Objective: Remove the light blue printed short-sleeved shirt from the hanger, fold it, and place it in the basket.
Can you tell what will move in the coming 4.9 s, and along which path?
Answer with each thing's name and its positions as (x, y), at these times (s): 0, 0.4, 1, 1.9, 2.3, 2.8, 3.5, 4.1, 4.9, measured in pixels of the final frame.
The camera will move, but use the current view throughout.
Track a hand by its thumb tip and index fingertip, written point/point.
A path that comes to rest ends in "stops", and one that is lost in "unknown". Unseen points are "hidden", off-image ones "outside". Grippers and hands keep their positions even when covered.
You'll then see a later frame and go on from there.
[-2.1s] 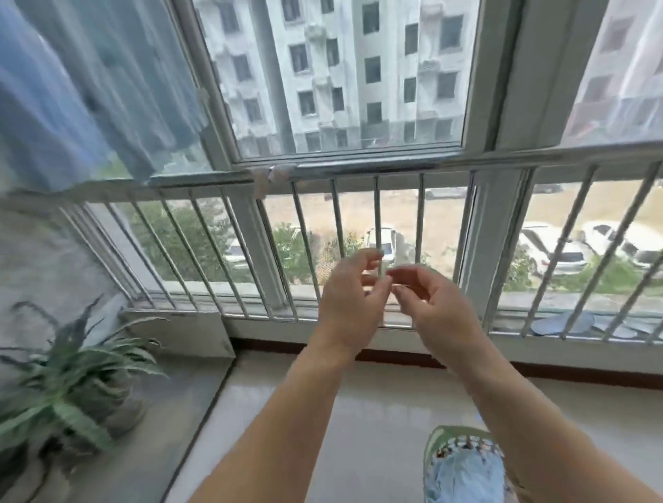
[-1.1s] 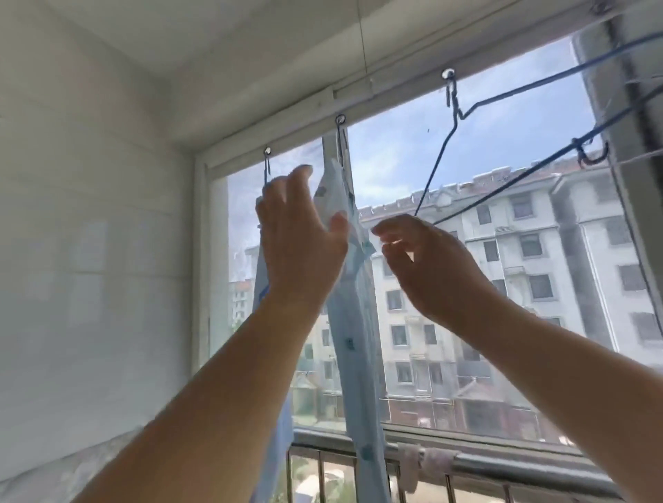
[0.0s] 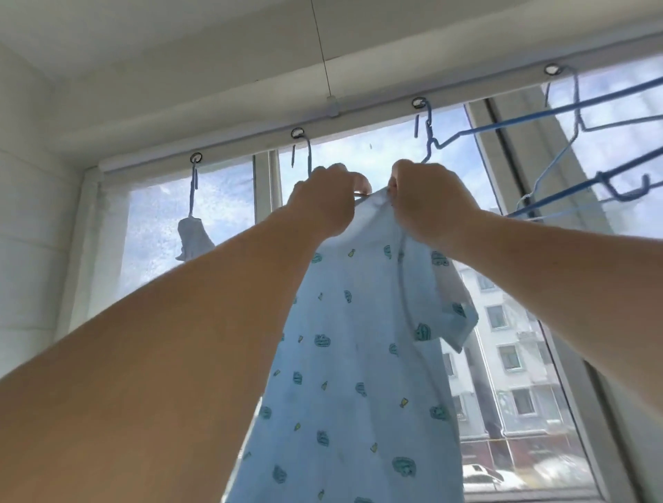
light blue printed short-sleeved shirt: (357, 358) (363, 354) (359, 373) (344, 352) (356, 376) (355, 442) (388, 434) (397, 415) outside
blue wire hanger: (316, 176) (365, 195) (329, 202) (328, 204) (315, 189) (307, 198) (272, 197) (262, 200) hidden
left hand: (337, 190)/(369, 187) (362, 181)/(364, 180) (292, 257)/(290, 233) (296, 207)/(306, 219) (265, 236)/(276, 241) (286, 298)/(299, 306) (340, 249)/(346, 245) (339, 253)/(347, 252) (375, 481)/(374, 500)
right hand: (408, 189)/(397, 186) (445, 209)/(446, 219) (393, 256)/(394, 263) (387, 266)/(382, 264) (384, 269)/(380, 268) (414, 339)/(409, 342) (394, 337)/(393, 342) (413, 329)/(411, 335) outside

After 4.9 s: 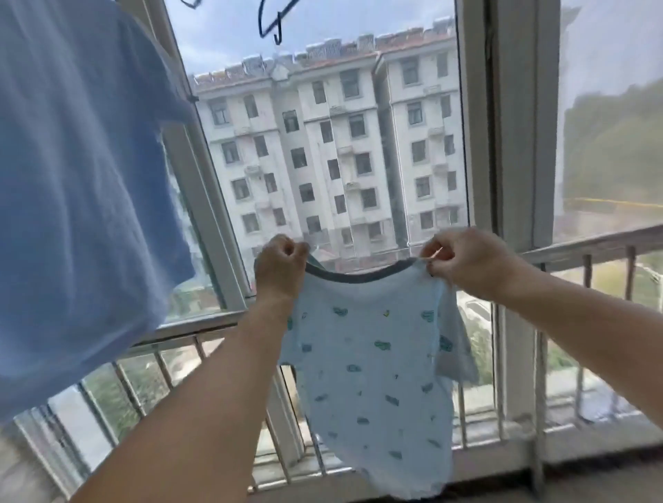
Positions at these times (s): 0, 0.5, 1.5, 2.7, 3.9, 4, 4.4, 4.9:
light blue printed short-sleeved shirt: (373, 363) (478, 492) outside outside outside outside outside outside
left hand: (301, 241)/(300, 254) (397, 388)/(398, 405) outside outside outside outside outside outside
right hand: (425, 261)/(417, 258) (544, 391)/(534, 392) outside outside outside outside outside outside

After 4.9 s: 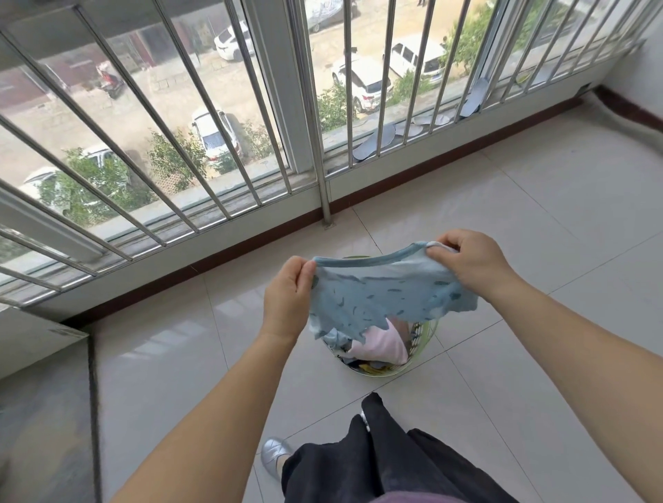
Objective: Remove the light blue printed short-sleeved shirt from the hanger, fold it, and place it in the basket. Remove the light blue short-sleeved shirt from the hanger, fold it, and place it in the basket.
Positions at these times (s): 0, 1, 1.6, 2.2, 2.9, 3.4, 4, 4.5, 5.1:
light blue printed short-sleeved shirt: (383, 292) (369, 309) (381, 308) (354, 294) (379, 294) (381, 315) (382, 322) (382, 322) hidden
left hand: (310, 260)/(314, 279) (343, 260)/(356, 257) (384, 268)/(372, 276) (356, 267)/(346, 265) (360, 294)/(367, 294) (366, 316)/(372, 319) (354, 292)/(363, 272) (227, 196)/(230, 179) unknown
right hand: (427, 245)/(432, 255) (374, 281)/(359, 277) (391, 282)/(376, 268) (387, 257)/(385, 262) (398, 294)/(392, 292) (394, 328)/(390, 321) (389, 294)/(387, 285) (232, 199)/(226, 191) unknown

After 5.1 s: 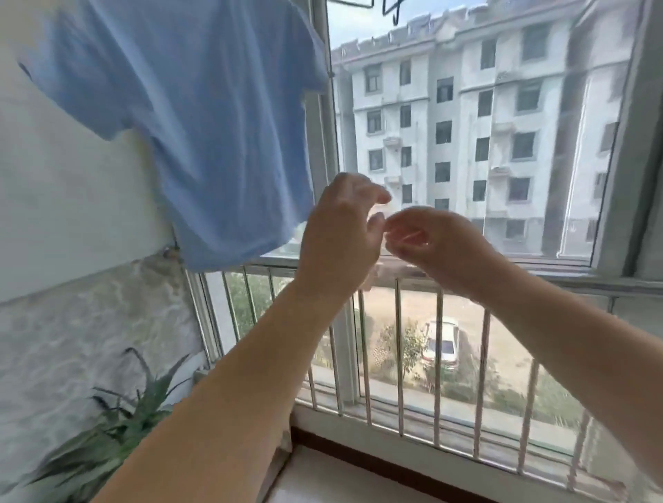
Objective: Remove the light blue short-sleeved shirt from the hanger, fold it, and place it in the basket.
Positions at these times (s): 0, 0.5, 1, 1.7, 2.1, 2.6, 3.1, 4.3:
blue short-sleeved shirt with yellow lettering: (223, 119) (223, 119) (202, 123) (237, 118) (242, 109) (251, 107) (241, 140) (340, 188)
left hand: (378, 212)/(384, 196) outside outside/(124, 4) outside outside outside (212, 25)/(212, 40) (268, 83)/(284, 90)
right hand: (383, 247)/(375, 231) (239, 60)/(227, 51) outside outside outside outside (254, 29)/(256, 32) (314, 98)/(311, 102)

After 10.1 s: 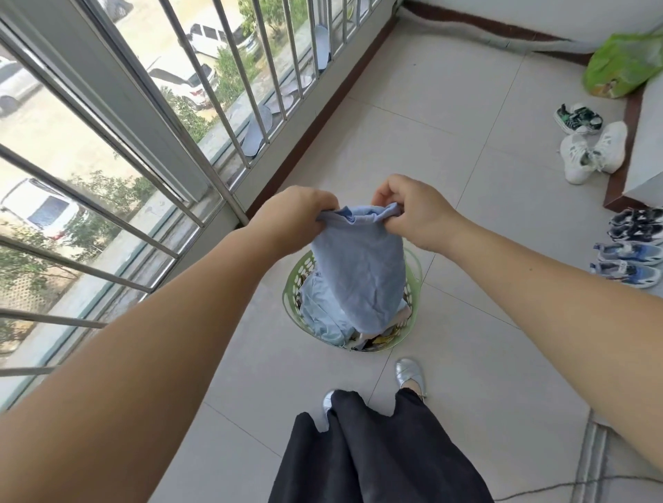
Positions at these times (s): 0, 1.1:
blue short-sleeved shirt with yellow lettering: (360, 264) (347, 295)
left hand: (318, 219)/(333, 215) (348, 331)/(353, 326)
right hand: (386, 219)/(374, 208) (386, 315)/(377, 313)

